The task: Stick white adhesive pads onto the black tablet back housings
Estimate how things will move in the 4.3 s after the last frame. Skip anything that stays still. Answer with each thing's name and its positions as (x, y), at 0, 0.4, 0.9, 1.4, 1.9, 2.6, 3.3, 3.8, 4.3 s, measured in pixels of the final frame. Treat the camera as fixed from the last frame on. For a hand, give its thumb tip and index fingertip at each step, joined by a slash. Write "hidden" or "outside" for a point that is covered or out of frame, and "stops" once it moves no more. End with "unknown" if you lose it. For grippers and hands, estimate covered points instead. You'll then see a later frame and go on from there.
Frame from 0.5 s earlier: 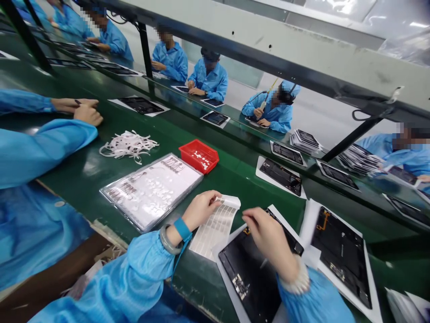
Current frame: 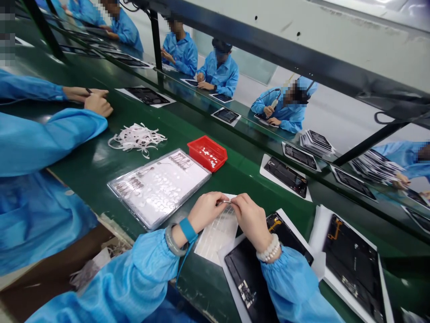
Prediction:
small adhesive pad: hidden hidden hidden hidden hidden (252, 269) (243, 285) (243, 284) (248, 284)
left hand: (226, 203)/(229, 204) (223, 204)/(229, 205) (224, 204)/(229, 204) (224, 205)/(229, 205) (228, 205)/(229, 205) (231, 238)/(235, 232) (237, 300)/(246, 297) (237, 301)/(245, 296) (238, 310)/(246, 302)
right hand: (233, 203)/(231, 204) (232, 206)/(231, 206) (234, 205)/(231, 207) (234, 207)/(233, 210) (237, 208)/(234, 206) (256, 263)/(261, 274) (253, 275)/(254, 286) stops

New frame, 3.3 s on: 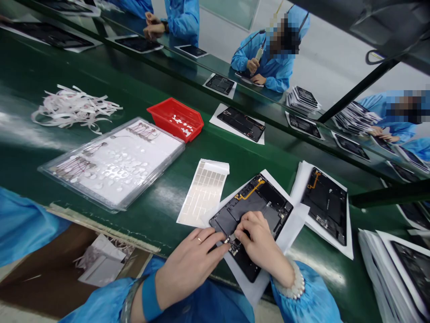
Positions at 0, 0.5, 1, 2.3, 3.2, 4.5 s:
left hand: (222, 254)/(230, 249) (222, 254)/(229, 249) (223, 261)/(231, 253) (231, 247)/(233, 246) (230, 249)/(231, 249) (231, 259)/(226, 251)
right hand: (237, 231)/(238, 239) (237, 231)/(238, 239) (238, 230)/(238, 239) (247, 216)/(247, 219) stops

